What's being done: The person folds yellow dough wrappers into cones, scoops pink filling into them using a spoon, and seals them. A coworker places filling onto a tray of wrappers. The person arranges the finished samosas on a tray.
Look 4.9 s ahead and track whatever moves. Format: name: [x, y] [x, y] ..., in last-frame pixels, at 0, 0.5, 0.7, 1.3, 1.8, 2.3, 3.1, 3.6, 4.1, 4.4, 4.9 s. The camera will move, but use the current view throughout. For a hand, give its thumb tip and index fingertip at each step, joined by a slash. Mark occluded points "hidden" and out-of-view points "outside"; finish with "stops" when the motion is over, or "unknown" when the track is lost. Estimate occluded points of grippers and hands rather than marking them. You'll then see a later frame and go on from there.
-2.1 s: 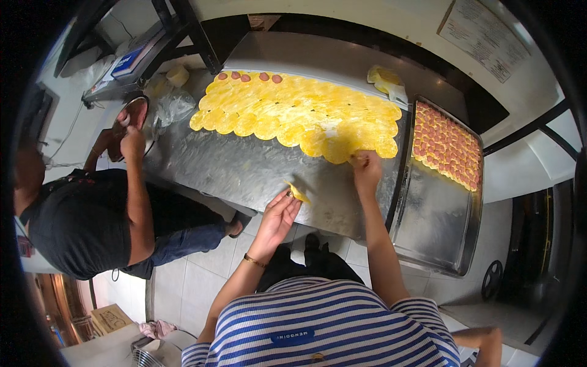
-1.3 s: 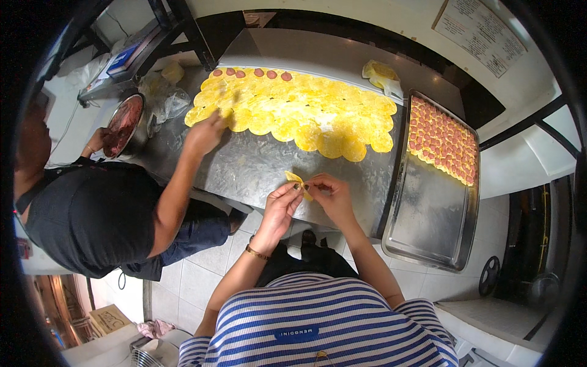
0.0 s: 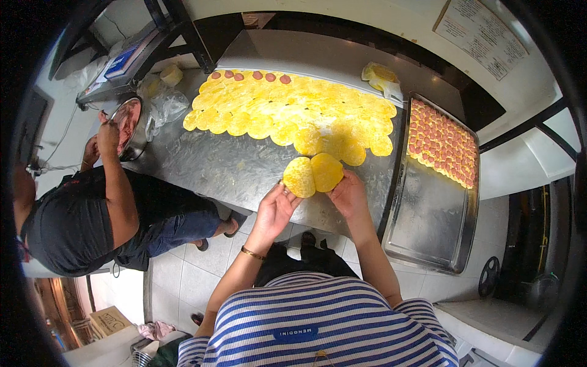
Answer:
round yellow dough wrapper: [299, 177] [300, 182] [301, 182] [226, 175] [186, 138] stops
round yellow dough wrapper: [327, 172] [374, 161] stops
stack of yellow dough wrappers: [382, 74] [382, 74] [382, 74] [382, 74] [382, 74] [382, 74] [375, 78] [377, 78] [378, 78] [382, 77] [336, 71]
left hand: [280, 182]/[295, 175] [279, 182]/[294, 177] [285, 184]/[294, 175] [218, 206]/[220, 198] [198, 233]/[202, 228] [199, 223]/[204, 220] [197, 265]/[200, 261] [205, 255]/[207, 250] [209, 252]/[210, 245] [218, 254]/[218, 248] [236, 198]/[253, 187]
right hand: [344, 169]/[334, 162] [373, 173]/[385, 162] [367, 176]/[375, 164] [235, 165]/[233, 163] [205, 142]/[201, 134] [244, 115]/[240, 106] [377, 76]/[376, 71] [381, 78]/[384, 73] [382, 74]/[388, 71] [387, 73]/[392, 70] [345, 67]/[346, 60]

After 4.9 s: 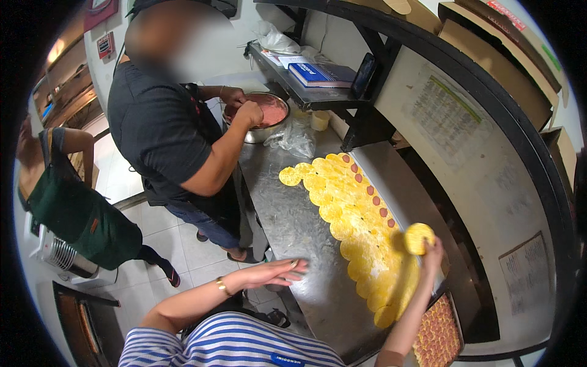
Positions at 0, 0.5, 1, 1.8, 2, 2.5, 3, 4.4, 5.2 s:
stack of yellow dough wrappers: [419, 239] [275, 230] [262, 222] [264, 222] [252, 223] [224, 228] [228, 228] [277, 265] [243, 241]
round yellow dough wrapper: hidden hidden hidden hidden [288, 227] [298, 189] [300, 192] [296, 189] [296, 189]
left hand: [292, 262]/[304, 263] [268, 215]/[292, 221] [258, 214]/[277, 217] [263, 218]/[275, 211] [248, 216]/[264, 214] [219, 222]/[235, 221] [222, 219]/[241, 223] [279, 257]/[291, 261] [235, 230]/[254, 235]
right hand: [426, 240]/[431, 236] [274, 244]/[284, 224] [266, 236]/[269, 223] [279, 231]/[276, 227] [304, 224]/[298, 220] [302, 200]/[310, 193] [299, 205]/[304, 199] [283, 270]/[282, 265] [308, 225]/[314, 216]

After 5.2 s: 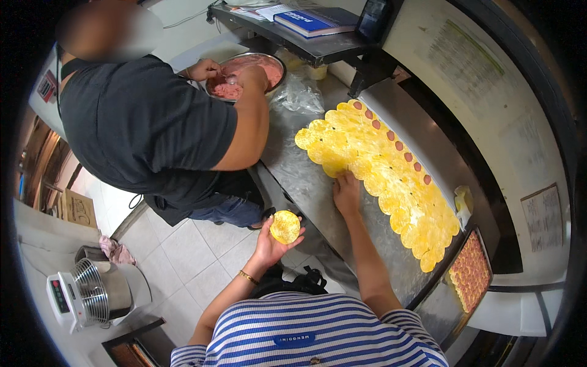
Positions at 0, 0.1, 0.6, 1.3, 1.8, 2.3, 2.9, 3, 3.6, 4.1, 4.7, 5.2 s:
stack of yellow dough wrappers: [285, 227] [290, 225] [301, 211] [290, 215] [295, 222] [303, 223] [314, 219] [316, 219] [318, 213] [314, 223] [317, 243] [328, 228]
round yellow dough wrapper: hidden hidden hidden hidden hidden hidden hidden hidden hidden [347, 225] [358, 211] [368, 198]
left hand: [271, 216]/[291, 213] [275, 211]/[297, 210] [292, 203]/[308, 200] [283, 211]/[298, 203] [288, 216]/[302, 210] [296, 215]/[311, 212] [311, 212]/[324, 209] [312, 212]/[324, 209] [316, 212]/[317, 196] [306, 214]/[320, 211] [308, 230]/[326, 232] [324, 223]/[332, 213]
right hand: [338, 182]/[342, 172] [336, 185]/[338, 175] [305, 218]/[307, 208] [356, 178]/[350, 172] [347, 193]/[350, 182] [353, 197]/[358, 188] [318, 222]/[316, 212] [320, 222]/[318, 214] [325, 220]/[322, 214] [357, 223]/[352, 218] [376, 214]/[378, 206] [329, 234]/[331, 225]

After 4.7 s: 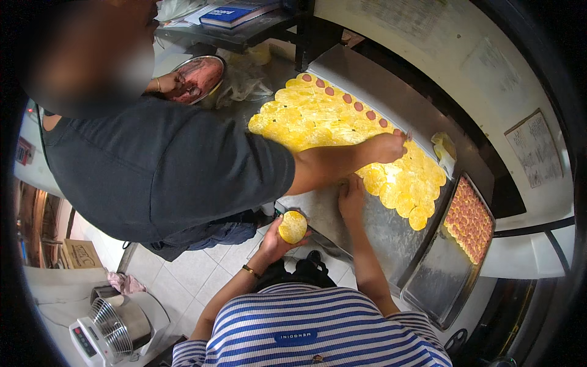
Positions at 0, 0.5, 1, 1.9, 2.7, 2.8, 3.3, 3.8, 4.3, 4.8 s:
stack of yellow dough wrappers: [293, 227] [298, 209] [298, 210] [297, 210] [307, 206] [308, 205] [311, 207] [292, 206] [285, 201] [299, 198]
round yellow dough wrapper: [326, 184] [332, 169] stops
round yellow dough wrapper: hidden hidden hidden hidden hidden hidden hidden [356, 213] [366, 199] [366, 200]
left hand: [280, 215]/[300, 214] [292, 205]/[300, 193] [294, 208]/[299, 193] [288, 205]/[302, 195] [302, 199]/[314, 190] [303, 200]/[314, 189] [310, 205]/[316, 194] [280, 197]/[294, 195] [272, 198]/[279, 196] [281, 198]/[288, 195]
right hand: [348, 183]/[349, 175] [301, 215]/[301, 206] [304, 216]/[302, 213] [357, 196]/[361, 188] [310, 208]/[312, 199] [312, 208]/[313, 200] [318, 209]/[317, 206] [368, 211]/[365, 204] [379, 207]/[389, 199] [362, 215]/[368, 205]

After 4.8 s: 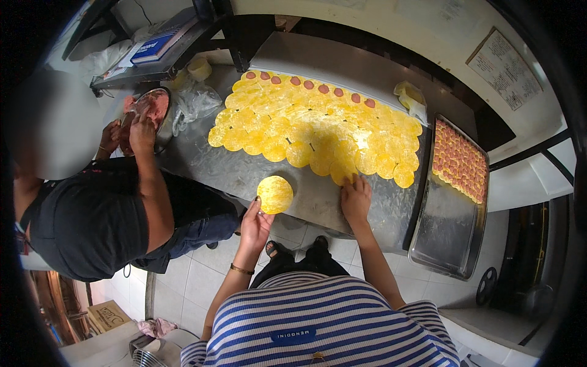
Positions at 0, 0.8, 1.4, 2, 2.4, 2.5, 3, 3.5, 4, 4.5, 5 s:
stack of yellow dough wrappers: [274, 195] [291, 191] [296, 193] [302, 188] [300, 183] [299, 186] [308, 193] [325, 200] [338, 205] stops
left hand: [257, 200]/[263, 194] [283, 198]/[286, 193] [288, 198]/[292, 192] [295, 197]/[299, 193] [293, 194]/[296, 190] [292, 193]/[294, 188] [297, 195]/[301, 190] [314, 201]/[318, 197] [331, 207]/[334, 202] [334, 205]/[338, 202] [334, 202]/[337, 200]
right hand: [346, 190]/[348, 178] [294, 204]/[297, 189] [306, 204]/[302, 198] [309, 196]/[307, 189] [310, 191]/[306, 185] [313, 189]/[308, 184] [382, 188]/[386, 181] [368, 200]/[368, 189] [345, 209]/[346, 200] [349, 210]/[346, 203] [354, 201]/[349, 196]

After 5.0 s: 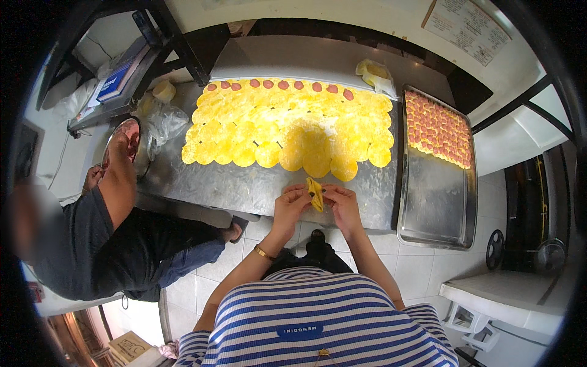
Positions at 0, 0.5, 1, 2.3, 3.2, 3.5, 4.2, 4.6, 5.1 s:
stack of yellow dough wrappers: [315, 195] [304, 188] [294, 188] [203, 247] [208, 240] [216, 223] [260, 215] [251, 218] [250, 243]
round yellow dough wrapper: hidden [367, 170] [342, 169] [186, 177] stops
left hand: [308, 195]/[311, 192] [295, 190]/[299, 182] [285, 192]/[289, 185] [201, 257]/[201, 251] [205, 248]/[206, 241] [219, 231]/[220, 225] [253, 219]/[256, 214] [248, 222]/[250, 216] [247, 243]/[251, 241]
right hand: [328, 191]/[323, 186] [382, 174]/[387, 168] [342, 177]/[342, 169] [201, 177]/[198, 174] [201, 178]/[201, 176] [221, 227]/[216, 219] [265, 211]/[260, 208] [258, 216]/[254, 214] [254, 236]/[250, 235]

